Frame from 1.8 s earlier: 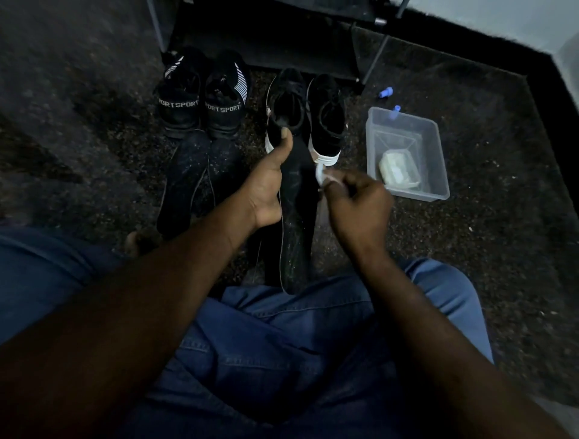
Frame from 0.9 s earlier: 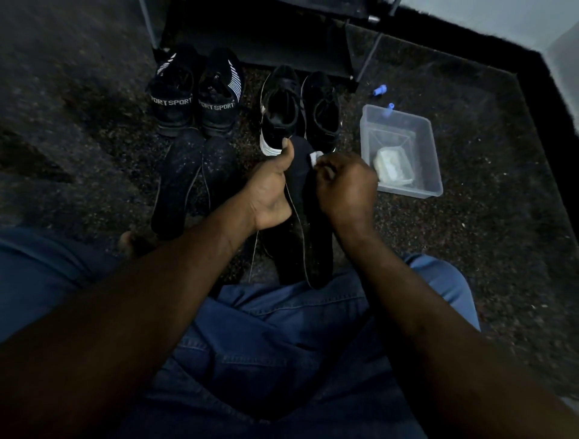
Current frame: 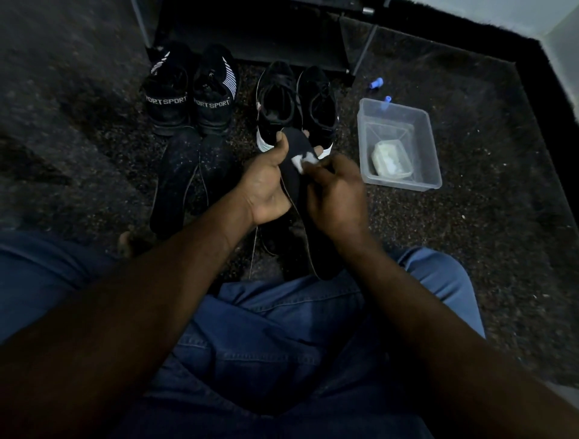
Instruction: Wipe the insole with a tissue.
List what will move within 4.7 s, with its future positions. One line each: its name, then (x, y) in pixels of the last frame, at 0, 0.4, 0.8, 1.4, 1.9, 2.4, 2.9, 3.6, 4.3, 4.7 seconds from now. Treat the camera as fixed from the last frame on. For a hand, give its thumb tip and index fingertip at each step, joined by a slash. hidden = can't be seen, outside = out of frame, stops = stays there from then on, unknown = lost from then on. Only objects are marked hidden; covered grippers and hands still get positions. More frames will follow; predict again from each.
black insole: (305, 204) (299, 201) (296, 203) (295, 201) (290, 199) (292, 196) (294, 204) (286, 193) (286, 178) (280, 184)
white tissue: (304, 161) (298, 158) (296, 148) (288, 153) (284, 171) (299, 173) (287, 146) (301, 190) (308, 147) (279, 160)
left hand: (281, 136)/(312, 151) (280, 132)/(314, 151) (270, 124)/(302, 132) (269, 124)/(301, 134) (261, 124)/(294, 134) (255, 124)/(293, 144) (270, 124)/(308, 145) (260, 119)/(298, 139) (267, 117)/(309, 136) (274, 124)/(308, 151)
right hand: (313, 176)/(306, 164) (307, 173)/(301, 159) (309, 156)/(304, 143) (298, 154)/(291, 147) (294, 176)/(286, 169) (306, 188)/(296, 179) (293, 158)/(284, 152) (299, 195)/(297, 192) (319, 151)/(316, 146) (285, 166)/(278, 156)

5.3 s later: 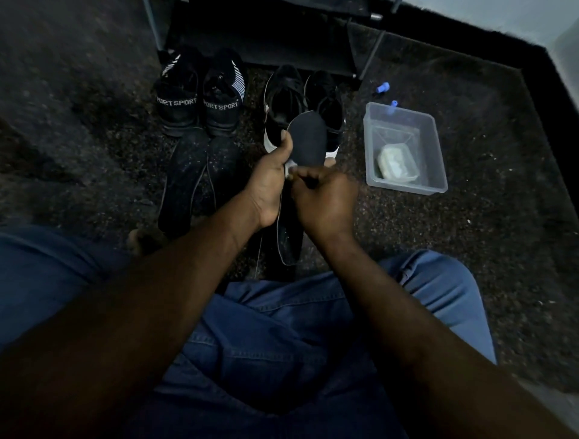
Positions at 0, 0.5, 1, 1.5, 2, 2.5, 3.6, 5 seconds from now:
black insole: (290, 188) (304, 178) (300, 180) (303, 189) (308, 196) (302, 183) (308, 170) (297, 162)
white tissue: (290, 167) (319, 156) (313, 165) (313, 172) (322, 164) (326, 168) (326, 203) (288, 184)
left hand: (287, 132)/(324, 156) (295, 136)/(321, 151) (288, 134)/(316, 154) (297, 143)/(320, 162) (302, 147)/(321, 161) (292, 139)/(317, 159) (302, 137)/(334, 157) (277, 128)/(313, 154)
right hand: (295, 174)/(290, 166) (328, 162)/(323, 151) (321, 173)/(316, 164) (324, 183)/(317, 169) (335, 172)/(328, 163) (334, 173)/(330, 170) (324, 185)/(328, 181) (297, 180)/(294, 177)

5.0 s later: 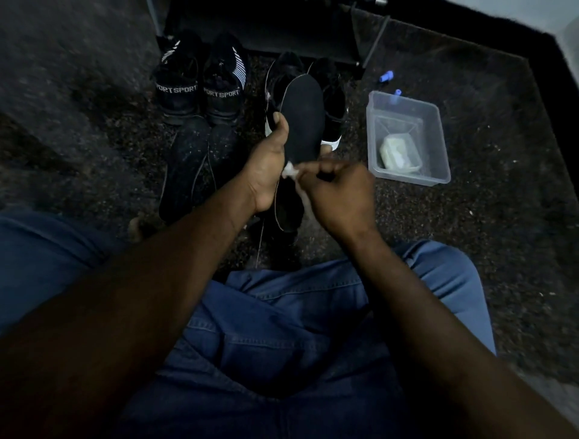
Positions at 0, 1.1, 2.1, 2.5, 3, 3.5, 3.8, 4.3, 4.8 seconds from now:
black insole: (299, 149) (281, 136) (300, 137) (309, 141) (302, 144) (306, 148) (306, 144) (311, 143) (302, 148)
white tissue: (290, 171) (271, 208) (289, 154) (297, 161) (350, 183) (324, 164) (315, 163) (307, 163) (340, 193)
left hand: (279, 114)/(315, 142) (256, 103)/(311, 124) (285, 115)/(331, 139) (292, 118)/(332, 144) (287, 114)/(322, 131) (298, 118)/(328, 138) (296, 121)/(326, 143) (297, 124)/(331, 152) (289, 119)/(320, 137)
right hand: (299, 167)/(296, 164) (282, 220)/(271, 215) (296, 177)/(288, 169) (302, 182)/(294, 171) (360, 178)/(355, 166) (327, 163)/(330, 147) (318, 157)/(319, 157) (313, 176)/(309, 172) (346, 183)/(348, 183)

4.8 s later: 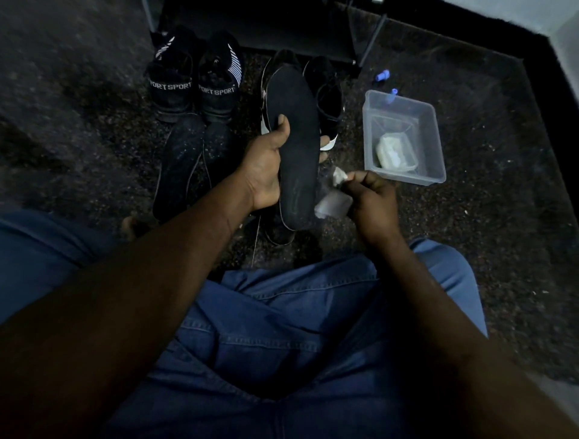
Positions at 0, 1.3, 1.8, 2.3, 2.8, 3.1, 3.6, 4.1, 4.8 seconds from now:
black insole: (298, 147) (312, 123) (299, 133) (306, 132) (303, 133) (290, 146) (290, 134) (298, 124) (309, 122)
white tissue: (336, 193) (314, 150) (287, 183) (304, 149) (311, 151) (277, 189) (280, 196) (291, 158) (302, 146)
left hand: (285, 118)/(316, 136) (303, 130)/(329, 143) (283, 120)/(319, 134) (296, 125)/(325, 142) (293, 126)/(323, 145) (277, 128)/(305, 144) (276, 131)/(301, 142) (288, 134)/(317, 148) (294, 138)/(313, 136)
right hand: (342, 182)/(344, 182) (321, 160)/(315, 152) (296, 194)/(290, 183) (310, 154)/(306, 148) (318, 156)/(314, 148) (290, 203)/(275, 191) (288, 210)/(277, 197) (298, 170)/(287, 163) (305, 155)/(297, 153)

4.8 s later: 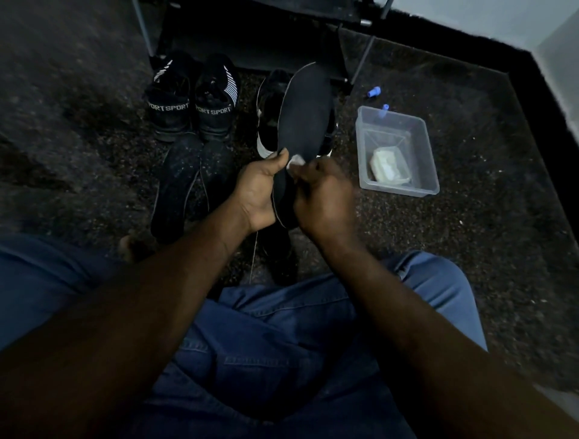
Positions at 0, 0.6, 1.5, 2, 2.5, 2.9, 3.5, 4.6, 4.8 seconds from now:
black insole: (301, 139) (306, 136) (293, 143) (290, 143) (293, 140) (297, 140) (277, 141) (283, 142) (279, 146)
white tissue: (296, 163) (301, 153) (283, 202) (277, 195) (285, 166) (301, 155) (275, 211) (276, 192) (289, 228)
left hand: (287, 155)/(306, 153) (291, 155)/(304, 148) (284, 158)/(293, 152) (280, 158)/(288, 151) (281, 163)/(289, 152) (281, 161)/(294, 150) (267, 153)/(275, 142) (268, 152)/(277, 147) (266, 152)/(278, 147)
right hand: (298, 172)/(291, 170) (303, 166)/(297, 160) (292, 208)/(283, 201) (281, 198)/(275, 193) (287, 186)/(277, 178) (305, 163)/(297, 161) (282, 220)/(269, 215) (292, 210)/(274, 193) (294, 219)/(285, 202)

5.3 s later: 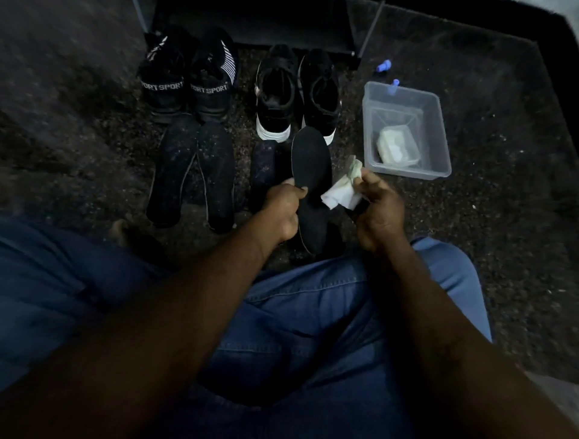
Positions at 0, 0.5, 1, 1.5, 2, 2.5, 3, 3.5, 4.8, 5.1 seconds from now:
black insole: (312, 188) (317, 191) (317, 206) stops
black speckled insole: (267, 174) (267, 174) (267, 174) (282, 189) (306, 173) (257, 148) (171, 165) (201, 176) (245, 175) (243, 175)
white tissue: (343, 188) (332, 182) (311, 196) (299, 195) (307, 181) (283, 138) (250, 124) (250, 128) (261, 134) (266, 127)
left hand: (304, 195)/(312, 183) (312, 187)/(315, 186) (264, 163)/(264, 162) (260, 162)/(245, 152) (276, 174)/(278, 170) (251, 141)/(288, 112) (205, 57)/(248, 87) (208, 68)/(266, 107) (241, 101)/(277, 129) (245, 100)/(283, 128)
right hand: (353, 185)/(351, 172) (339, 183)/(334, 169) (309, 192)/(313, 179) (295, 180)/(305, 190) (301, 178)/(307, 176) (280, 132)/(279, 129) (250, 115)/(251, 111) (254, 121)/(255, 125) (268, 139)/(266, 136) (266, 121)/(275, 126)

